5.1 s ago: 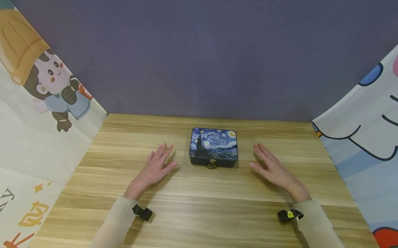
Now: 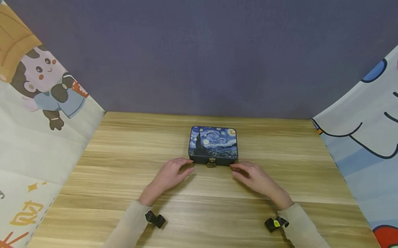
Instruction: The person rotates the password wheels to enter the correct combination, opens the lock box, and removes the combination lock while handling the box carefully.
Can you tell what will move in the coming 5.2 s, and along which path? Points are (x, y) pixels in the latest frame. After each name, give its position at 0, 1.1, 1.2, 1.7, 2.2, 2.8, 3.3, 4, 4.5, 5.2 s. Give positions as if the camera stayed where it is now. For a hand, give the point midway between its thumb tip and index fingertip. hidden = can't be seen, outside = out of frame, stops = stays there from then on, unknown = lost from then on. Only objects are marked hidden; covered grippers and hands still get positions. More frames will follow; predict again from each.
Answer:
left hand: (194, 167) (201, 168) (201, 168) (205, 168) (207, 168) stops
right hand: (234, 172) (229, 171) (228, 171) (224, 170) (222, 170) (220, 169) stops

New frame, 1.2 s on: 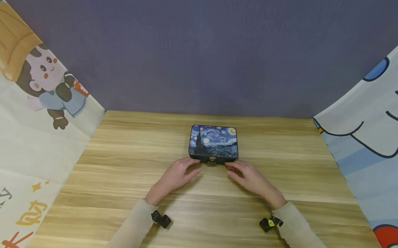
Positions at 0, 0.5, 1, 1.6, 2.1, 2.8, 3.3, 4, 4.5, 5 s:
left hand: (201, 167) (205, 167) (207, 167) stops
right hand: (228, 170) (224, 169) (222, 169) (220, 168) (219, 168) stops

